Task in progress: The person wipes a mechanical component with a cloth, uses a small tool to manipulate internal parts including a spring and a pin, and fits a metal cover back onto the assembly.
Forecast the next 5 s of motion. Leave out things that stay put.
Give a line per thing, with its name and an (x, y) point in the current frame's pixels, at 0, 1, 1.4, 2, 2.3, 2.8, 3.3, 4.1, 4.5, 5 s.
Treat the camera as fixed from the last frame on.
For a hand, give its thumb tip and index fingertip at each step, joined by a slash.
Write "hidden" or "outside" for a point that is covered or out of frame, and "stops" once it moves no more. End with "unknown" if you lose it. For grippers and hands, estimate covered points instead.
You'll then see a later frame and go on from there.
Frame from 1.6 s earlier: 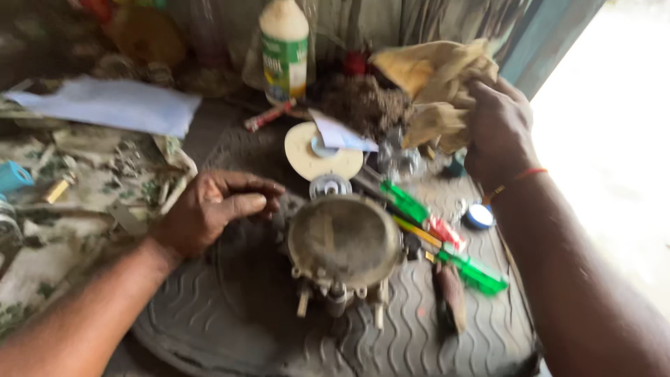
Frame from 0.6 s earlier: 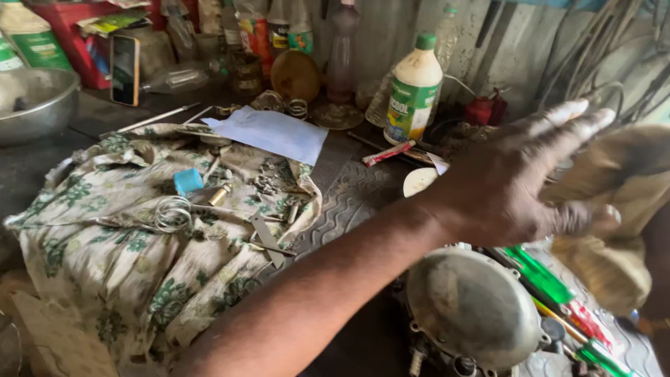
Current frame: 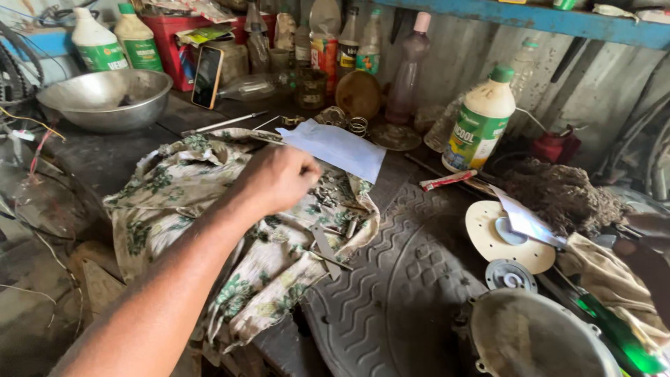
beige cloth rag: (618, 288) (601, 268) (596, 272) (565, 255) stops
bunch of small screws: (327, 196) (331, 195) (331, 197) hidden hidden hidden (393, 279) stops
left hand: (322, 177)/(323, 178) (329, 191)/(334, 177) (340, 205)/(337, 198) (322, 191)/(329, 191) (324, 183)/(331, 180) (405, 264)/(412, 259) (393, 224)/(402, 220) (382, 234)/(394, 235) (390, 255)/(400, 257) (385, 273)/(393, 262)
right hand: (619, 254)/(627, 241) (607, 262)/(614, 251) (602, 258)/(606, 249) (534, 270)/(530, 250) (540, 271)/(540, 251) (532, 277)/(529, 256) (509, 279)/(507, 262) (415, 282)/(401, 270) (428, 252)/(420, 244) (429, 269)/(421, 255)

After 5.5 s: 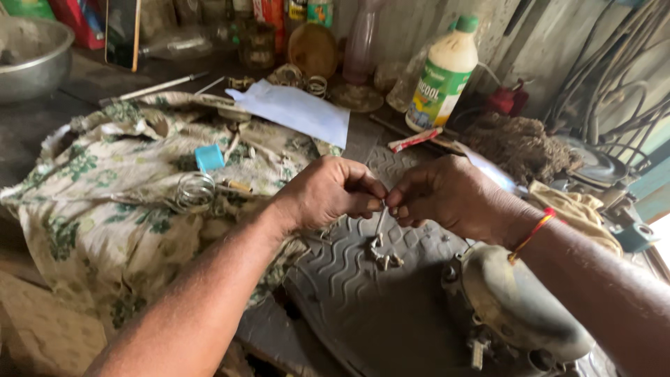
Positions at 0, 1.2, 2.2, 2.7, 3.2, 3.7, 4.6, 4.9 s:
left hand: (378, 208)/(381, 200) (375, 198)/(377, 193) (371, 185)/(374, 179) (376, 185)/(378, 172) (376, 187)/(377, 169) (376, 193)/(380, 174) (370, 182)/(372, 178) (372, 181)/(374, 175)
right hand: (401, 216)/(392, 208) (410, 209)/(398, 195) (395, 201)/(392, 191) (391, 193)/(390, 182) (390, 194)/(390, 183) (391, 199)/(392, 190) (376, 244)/(364, 237) (383, 213)/(377, 204)

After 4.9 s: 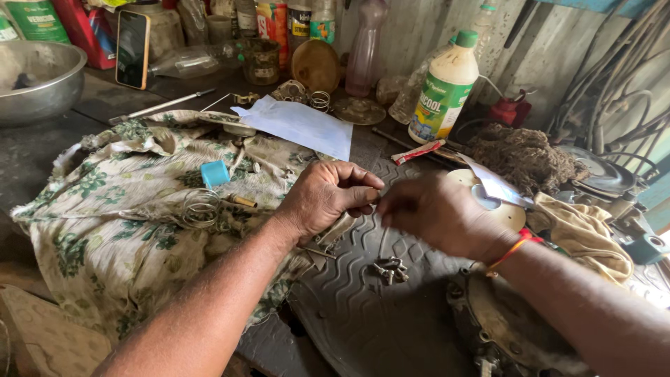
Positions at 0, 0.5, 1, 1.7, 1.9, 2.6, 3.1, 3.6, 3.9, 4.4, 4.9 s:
small metal screw: (381, 217) (383, 201) (384, 200) (488, 295) (495, 295) (524, 259) (541, 241) (529, 217) (528, 217) (526, 218) (526, 223)
left hand: (376, 195)/(378, 188) (375, 199)/(375, 180) (380, 203)/(380, 182) (273, 114)/(277, 118) (261, 135)/(260, 139) (288, 180)/(284, 174) (279, 172)/(272, 173) (446, 176)/(448, 175) (524, 204)/(523, 203) (523, 209)/(521, 208) (525, 225)/(526, 214)
right hand: (388, 226)/(381, 217) (392, 205)/(389, 196) (392, 206)/(391, 196) (486, 284)/(488, 270) (496, 290)/(503, 278) (542, 271)/(544, 252) (558, 255)/(558, 237) (541, 235)/(538, 222) (540, 235)/(535, 223) (536, 233)/(534, 222) (531, 240)/(533, 225)

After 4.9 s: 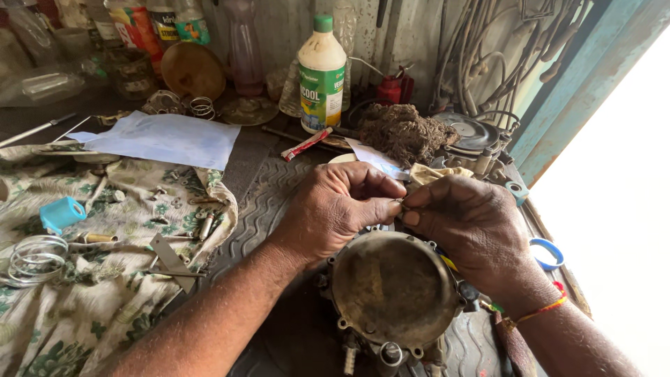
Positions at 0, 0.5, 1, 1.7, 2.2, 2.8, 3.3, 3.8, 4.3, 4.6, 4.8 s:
left hand: (399, 209)/(401, 198) (397, 210)/(400, 200) (394, 205)/(402, 198) (335, 173)/(336, 166) (343, 180)/(346, 174) (371, 220)/(379, 207) (371, 230)/(388, 204) (375, 230)/(385, 199) (374, 227)/(388, 198) (369, 221)/(390, 190) (367, 221)/(387, 193)
right hand: (411, 221)/(412, 206) (411, 217)/(418, 204) (403, 217)/(414, 198) (524, 205)/(520, 204) (532, 238)/(539, 237) (407, 221)/(408, 209) (384, 221)/(378, 212) (379, 217)/(381, 211) (378, 216)/(375, 212) (369, 220)/(380, 213) (364, 223)/(387, 215)

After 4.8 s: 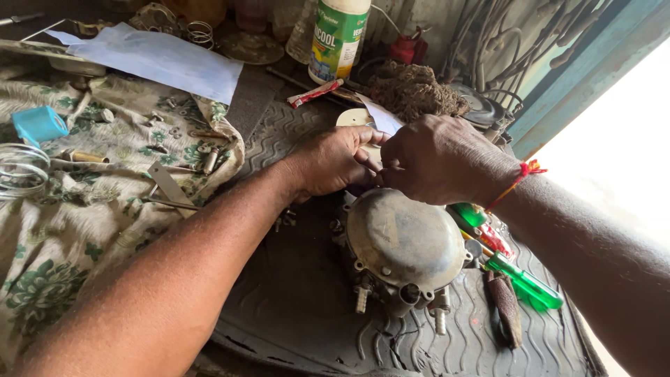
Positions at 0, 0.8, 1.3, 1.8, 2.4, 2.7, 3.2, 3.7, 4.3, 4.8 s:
left hand: (375, 180)/(399, 154) (365, 159)/(383, 118) (353, 132)/(365, 88) (345, 115)/(350, 70) (341, 115)/(346, 72) (340, 114)/(345, 70) (339, 112)/(343, 70) (335, 104)/(335, 62) (329, 93)/(324, 54) (330, 96)/(327, 58)
right hand: (380, 178)/(401, 174) (387, 177)/(385, 169) (386, 180)/(398, 169) (385, 184)/(406, 175) (394, 176)/(398, 167) (380, 174)/(409, 176) (380, 177)/(409, 174) (367, 175)/(391, 164) (307, 220)/(303, 216) (306, 224)/(304, 215)

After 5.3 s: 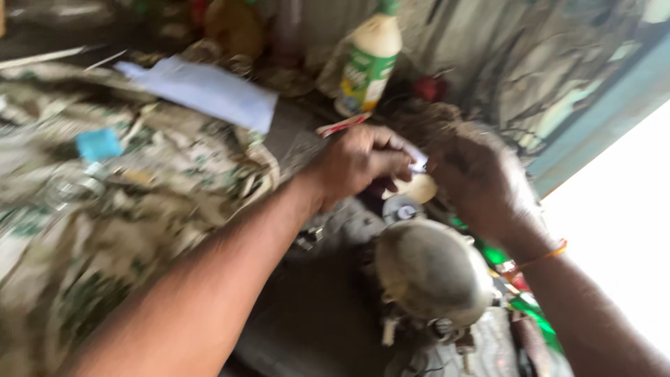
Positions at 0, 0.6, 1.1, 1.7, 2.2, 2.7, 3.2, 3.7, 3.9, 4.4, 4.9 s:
small metal screw: hidden (441, 184) (433, 190) (429, 185) (427, 186) (429, 192) (498, 225) (553, 251) (557, 244) (516, 271) (447, 317)
left hand: (407, 162)/(415, 163) (420, 178)/(421, 181) (424, 188)/(417, 187) (425, 190)/(421, 188) (427, 196)/(422, 188) (424, 196)/(424, 192) (404, 181)/(408, 175) (396, 175)/(390, 146) (395, 289)/(375, 185) (423, 360)/(380, 200) (416, 357)/(378, 203)
right hand: (431, 167)/(436, 168) (453, 189)/(445, 182) (437, 199)/(448, 192) (436, 203)/(436, 180) (437, 200)/(438, 186) (438, 197)/(438, 185) (565, 204)/(565, 200) (560, 258)/(562, 254) (560, 253)/(566, 245) (536, 287)/(529, 273) (462, 328)/(458, 311)

